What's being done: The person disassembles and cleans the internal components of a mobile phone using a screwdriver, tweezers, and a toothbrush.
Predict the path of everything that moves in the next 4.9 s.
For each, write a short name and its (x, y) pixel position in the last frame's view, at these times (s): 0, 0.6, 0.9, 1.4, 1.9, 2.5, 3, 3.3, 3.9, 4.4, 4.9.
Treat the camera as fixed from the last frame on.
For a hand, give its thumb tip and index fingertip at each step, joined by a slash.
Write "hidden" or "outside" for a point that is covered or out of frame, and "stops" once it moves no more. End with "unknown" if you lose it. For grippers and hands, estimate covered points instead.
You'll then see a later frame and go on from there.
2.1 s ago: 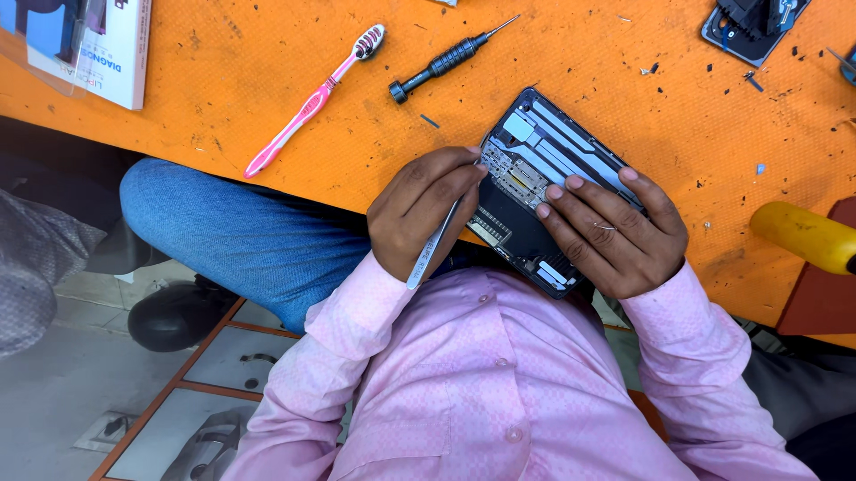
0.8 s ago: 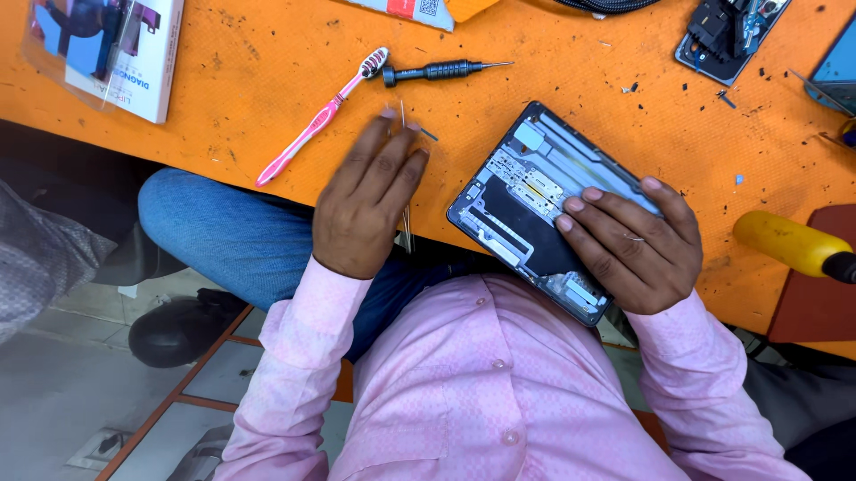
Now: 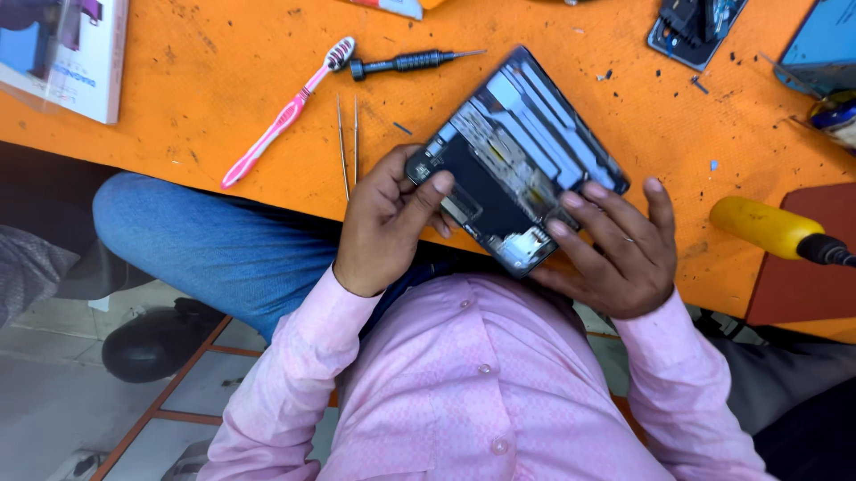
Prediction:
opened black foldable phone frame: (518, 160) (530, 180) (536, 168) (542, 167) (539, 167) (539, 167) (539, 167) (539, 167) (537, 176) stops
left hand: (445, 177)/(451, 166) (501, 140)/(504, 82) (455, 178)/(481, 139) (447, 242)/(468, 199) (456, 231)/(460, 200) (495, 292)/(517, 217) (487, 323)/(491, 276) (485, 285)/(489, 214) (489, 253)/(492, 191) (487, 247)/(493, 194) (494, 248)/(501, 193)
right hand: (528, 255)/(557, 218) (574, 171)/(614, 119) (531, 210)/(557, 159) (487, 248)/(491, 200) (515, 335)/(515, 312) (574, 353)/(570, 342) (543, 280)/(563, 220) (520, 296)/(516, 246) (520, 229)/(577, 134) (527, 258)/(577, 169) (515, 294)/(550, 207)

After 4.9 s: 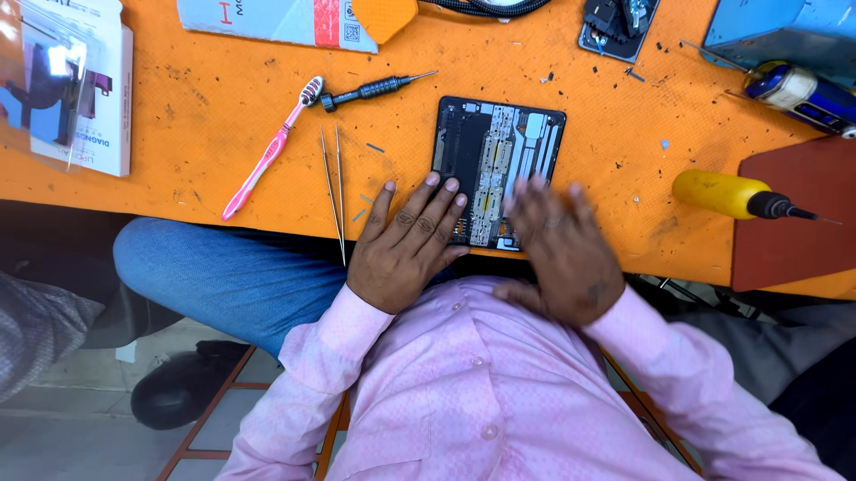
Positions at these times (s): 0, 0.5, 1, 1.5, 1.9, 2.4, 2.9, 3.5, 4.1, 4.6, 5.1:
blue and cream electric rotary tool with long tip: (796, 92) (796, 92) (796, 92) (796, 92) (796, 92) (796, 92) (796, 92) (796, 92) (796, 92) (799, 94) outside
left hand: (465, 249)/(460, 196) (457, 201)/(423, 150) (674, 384)/(729, 284) (688, 376)/(681, 225) (459, 225)/(446, 181) (454, 230)/(436, 184) (310, 164)/(284, 142) (398, 200)/(381, 174) (429, 201)/(421, 174) (452, 207)/(450, 183) (538, 208)/(531, 162)
right hand: (492, 289)/(510, 202) (591, 256)/(631, 282) (642, 268)/(660, 271) (612, 215)/(620, 195) (458, 184)/(464, 130) (452, 171)/(452, 125) (453, 175)/(457, 133) (444, 177)/(459, 138) (516, 223)/(531, 190) (801, 144)/(853, 102) outside

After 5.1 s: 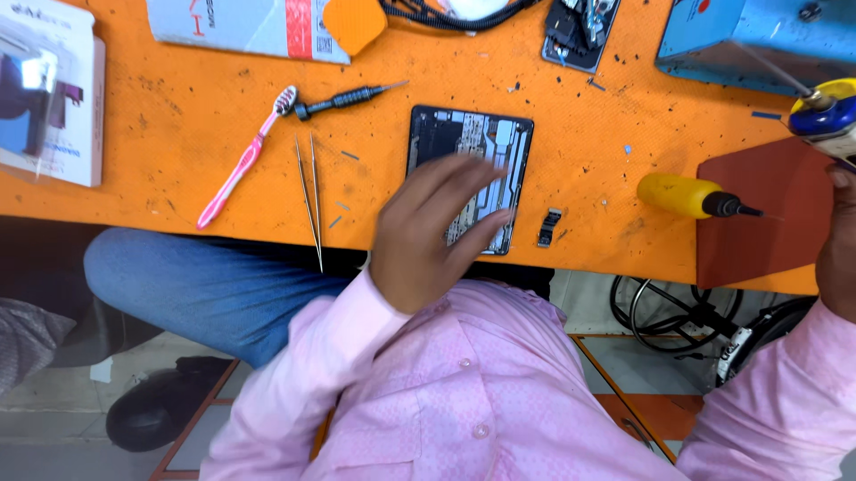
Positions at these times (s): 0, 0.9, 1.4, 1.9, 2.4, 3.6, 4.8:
blue and cream electric rotary tool with long tip: (832, 124) (621, 158) (492, 179) (334, 211) (327, 226) (341, 218) (348, 191)
left hand: (507, 213)/(498, 169) (529, 65)/(547, 31) (519, 218)/(485, 139) (344, 201)/(361, 152) (362, 248)/(338, 183) (358, 274)/(354, 169) (362, 243)/(354, 147)
right hand: (805, 170)/(840, 135) (718, 180)/(706, 164) (507, 230)/(490, 203) (464, 226)/(458, 209) (437, 205)/(433, 175) (442, 210)/(438, 171) (476, 200)/(466, 174)

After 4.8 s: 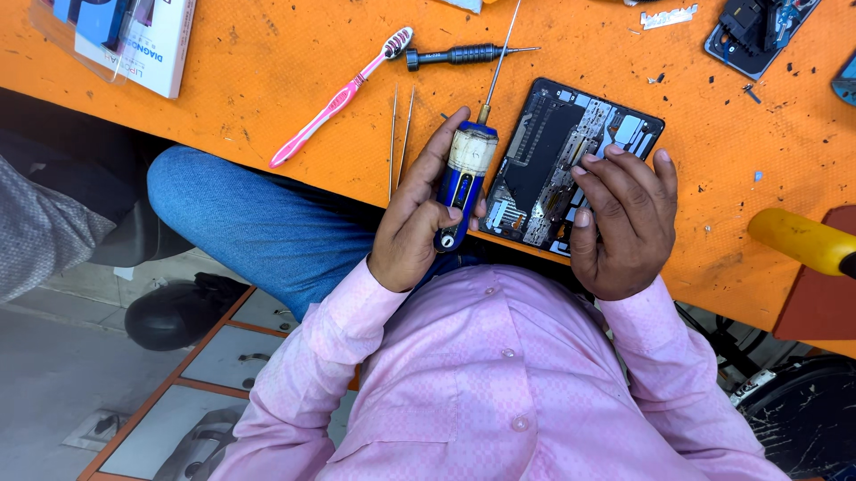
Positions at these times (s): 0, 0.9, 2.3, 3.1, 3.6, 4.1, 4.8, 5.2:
blue and cream electric rotary tool with long tip: (465, 168) (462, 224) (466, 224) (469, 221) (467, 223) (461, 222) (459, 215) (487, 237)
left hand: (452, 224)/(462, 114) (459, 244)/(471, 176) (460, 245)/(470, 180) (464, 243)/(472, 176) (462, 244)/(470, 178) (459, 243)/(463, 177) (456, 235)/(464, 169) (474, 258)/(501, 197)
right hand: (584, 204)/(577, 171) (523, 203)/(540, 143) (522, 201)/(541, 139) (520, 201)/(540, 139) (521, 201)/(541, 139) (517, 201)/(537, 138) (513, 201)/(535, 140) (569, 229)/(582, 200)

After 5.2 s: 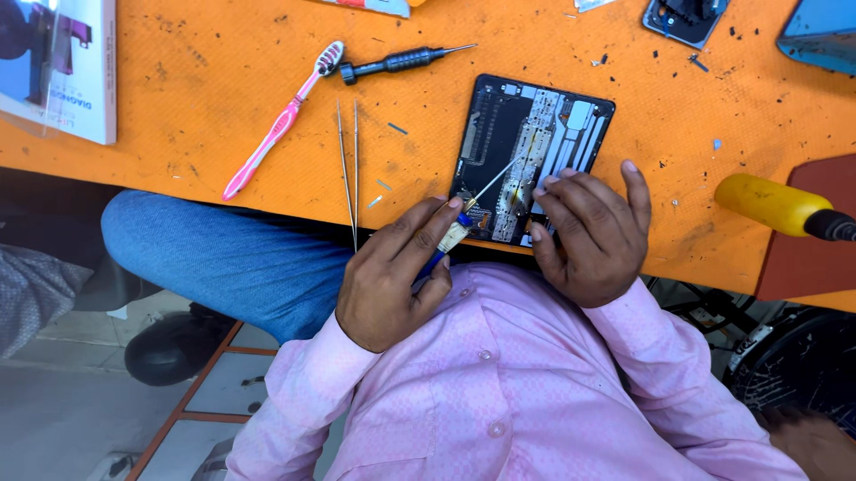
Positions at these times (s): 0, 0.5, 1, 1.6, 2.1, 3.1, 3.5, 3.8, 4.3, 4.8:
blue and cream electric rotary tool with long tip: (448, 240) (473, 223) (479, 218) (493, 206) (503, 214) (462, 280) stops
left hand: (440, 262)/(454, 199) (464, 246)/(487, 179) (468, 240)/(490, 172) (484, 233)/(506, 160) (494, 235)/(524, 165) (446, 312)/(488, 270) (448, 313)/(490, 268) (448, 312)/(488, 266) (452, 306)/(493, 263) (452, 302)/(493, 258)
right hand: (533, 220)/(541, 189) (526, 209)/(548, 152) unknown

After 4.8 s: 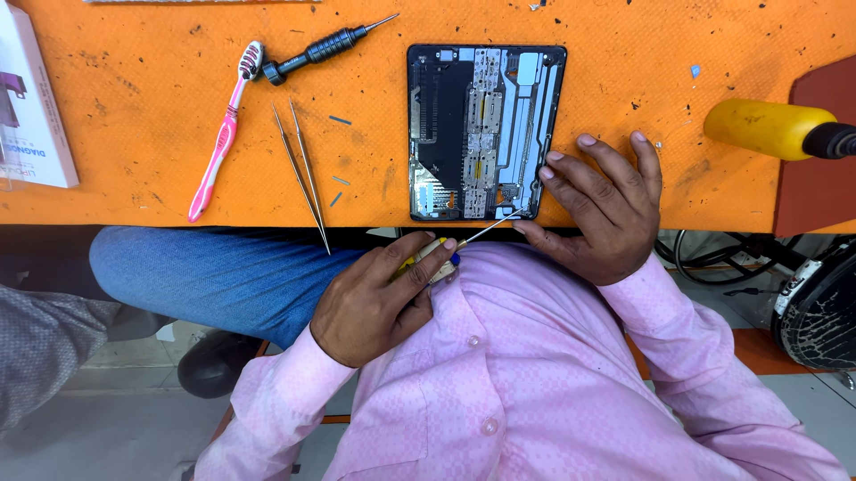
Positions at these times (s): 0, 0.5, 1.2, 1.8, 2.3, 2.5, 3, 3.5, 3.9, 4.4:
blue and cream electric rotary tool with long tip: (429, 265) (432, 258) (437, 254) (440, 242) (444, 239) (445, 231) (445, 217) (453, 205) (458, 194) (464, 183)
left hand: (424, 292)/(451, 242) (427, 289)/(452, 235) (438, 285)/(460, 227) (440, 272)/(458, 209) (444, 265)/(458, 199) (447, 260)/(458, 192) (447, 245)/(459, 172) (452, 232)/(465, 158) (455, 223)/(466, 145) (460, 215)/(473, 132)

